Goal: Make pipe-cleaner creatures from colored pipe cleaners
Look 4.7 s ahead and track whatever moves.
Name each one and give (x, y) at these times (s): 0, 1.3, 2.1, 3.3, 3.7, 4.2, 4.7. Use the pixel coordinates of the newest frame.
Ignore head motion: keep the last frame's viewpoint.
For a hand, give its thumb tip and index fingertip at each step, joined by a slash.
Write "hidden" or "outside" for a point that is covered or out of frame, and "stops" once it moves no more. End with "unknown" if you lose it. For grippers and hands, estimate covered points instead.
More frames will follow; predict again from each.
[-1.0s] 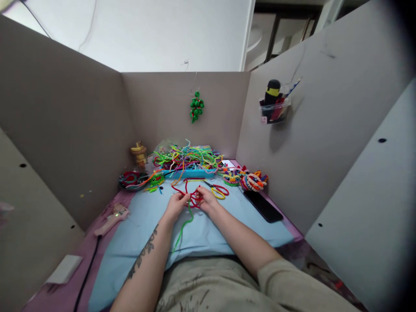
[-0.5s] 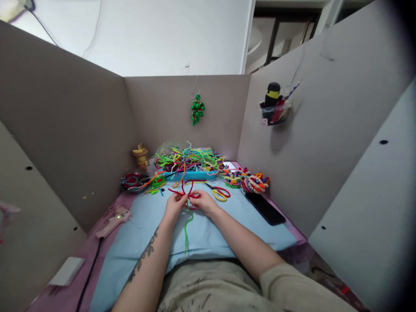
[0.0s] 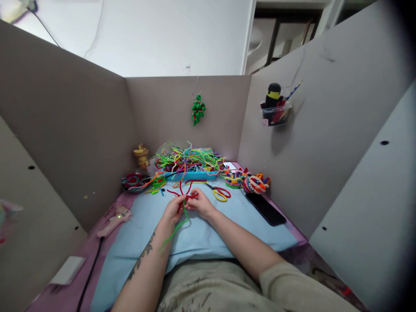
red pipe-cleaner figure: (186, 198) (190, 195) stops
green pipe cleaner: (177, 229) (180, 222) (172, 220) (172, 191) (170, 194) stops
right hand: (187, 200)/(192, 195) (198, 190)/(196, 191) (197, 193)/(199, 196) (192, 194)/(195, 197) (191, 197)/(193, 199) (193, 197)/(193, 197) (194, 194)/(195, 195)

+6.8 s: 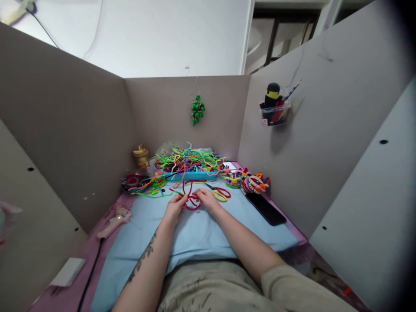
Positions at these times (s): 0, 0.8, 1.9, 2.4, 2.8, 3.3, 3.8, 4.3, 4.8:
green pipe cleaner: (165, 195) (165, 196) (186, 227) (177, 187) (185, 185) (187, 185) (195, 183) (178, 186) (183, 180)
left hand: (189, 196)/(187, 199) (190, 196)/(190, 201) (195, 203)/(189, 198) (190, 197)/(188, 201) (190, 198)/(188, 201) (186, 194)/(184, 198) (190, 197)/(190, 192) (187, 195)/(186, 194) (183, 193)/(180, 192)
right hand: (196, 191)/(193, 195) (192, 200)/(196, 201) (192, 198)/(190, 201) (191, 203)/(194, 206) (192, 204)/(195, 206) (192, 204)/(197, 206) (193, 194)/(194, 195) (189, 201)/(192, 203) (189, 204)/(192, 205)

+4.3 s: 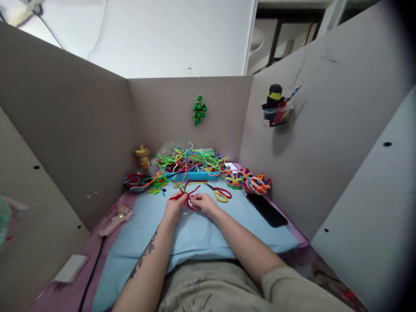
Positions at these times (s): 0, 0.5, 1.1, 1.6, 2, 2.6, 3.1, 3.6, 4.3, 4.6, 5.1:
green pipe cleaner: (179, 185) (184, 180) (184, 181) (185, 182) (204, 182) (198, 182) (198, 182) (194, 185) (194, 184) (198, 180) (187, 182)
left hand: (188, 194)/(187, 194) (184, 193)/(181, 191) (184, 193)/(180, 191) (189, 196)/(186, 191) (194, 199)/(193, 201) (196, 202)/(192, 205) (196, 203)/(193, 206) (188, 195)/(187, 198) (187, 197)/(186, 203) (189, 195)/(180, 188) (190, 195)/(189, 196)
right hand: (190, 201)/(192, 203) (190, 203)/(193, 205) (199, 188)/(195, 193) (190, 199)/(189, 197) (193, 194)/(196, 195) (194, 195)/(197, 197) (194, 195)/(197, 198) (193, 196)/(197, 198) (194, 194)/(196, 197) stops

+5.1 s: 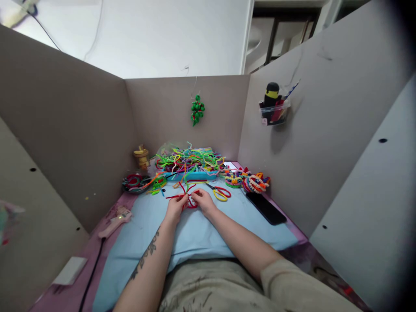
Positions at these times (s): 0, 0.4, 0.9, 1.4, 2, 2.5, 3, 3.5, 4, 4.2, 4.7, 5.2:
red pipe-cleaner figure: (188, 196) (188, 197) (188, 197) (191, 198) (192, 202) (191, 202) (190, 202) (191, 204) (193, 205) (191, 200) (189, 197) (189, 196)
green pipe cleaner: (187, 182) (186, 182) (184, 182) (187, 182) (197, 183) (195, 183) (195, 183) (199, 184) (198, 184) (203, 184) (193, 182) (191, 181)
right hand: (191, 193)/(193, 195) (193, 193)/(196, 194) (196, 190)/(198, 192) (194, 197)/(193, 197) (191, 202)/(192, 203) (191, 201)/(191, 204) (191, 201)/(191, 204) (190, 204)/(190, 204) (190, 206)/(190, 204) (191, 200)/(190, 200) (190, 200)/(193, 204) (191, 198)/(194, 201)

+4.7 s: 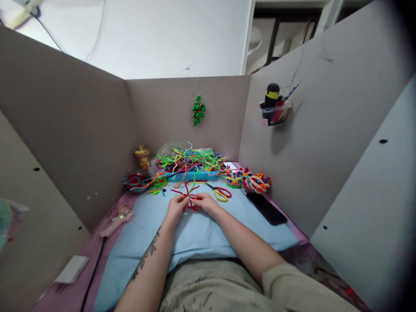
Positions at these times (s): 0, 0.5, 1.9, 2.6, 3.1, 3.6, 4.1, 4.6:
green pipe cleaner: (194, 182) (191, 182) (191, 181) (199, 183) (201, 183) (202, 184) (196, 182) (196, 182)
right hand: (190, 200)/(193, 203) (191, 198)/(195, 201) (198, 193)/(199, 195) (201, 188)/(201, 190) (202, 189)/(203, 190) (204, 190)/(205, 191) (202, 187)/(200, 188) (197, 194)/(197, 191)

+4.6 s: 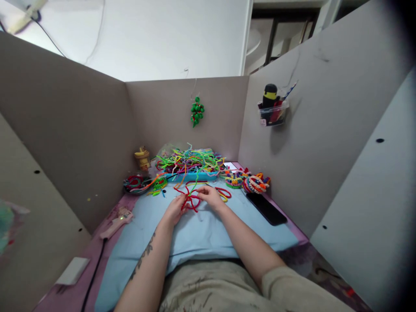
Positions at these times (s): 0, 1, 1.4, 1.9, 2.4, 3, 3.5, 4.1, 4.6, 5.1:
red pipe-cleaner figure: (189, 198) (179, 195) (180, 194) (184, 194) (185, 194) (183, 194) (180, 196) (194, 196) (196, 196) (192, 199)
green pipe cleaner: (196, 183) (174, 182) (173, 182) (180, 182) (182, 183) (180, 183) (188, 182) (188, 182) (188, 182) hidden
red and yellow scissors: (220, 193) (211, 193) (197, 201) (195, 201) (195, 201) (194, 202) (210, 192) (221, 195) stops
left hand: (187, 194)/(190, 196) (179, 195)/(175, 192) (180, 195)/(176, 192) (185, 196)/(183, 193) (185, 196)/(183, 194) (185, 197)/(184, 193) (181, 196)/(178, 193) (193, 200)/(190, 197) (196, 201)/(194, 197) (189, 197)/(188, 190)
right hand: (197, 195)/(197, 192) (211, 196)/(212, 195) (194, 206)/(199, 200) (192, 203)/(199, 200) (191, 203)/(199, 199) (191, 203)/(199, 204) (208, 195)/(214, 195) (193, 197)/(193, 197) (196, 194)/(197, 196) (198, 200)/(190, 197)

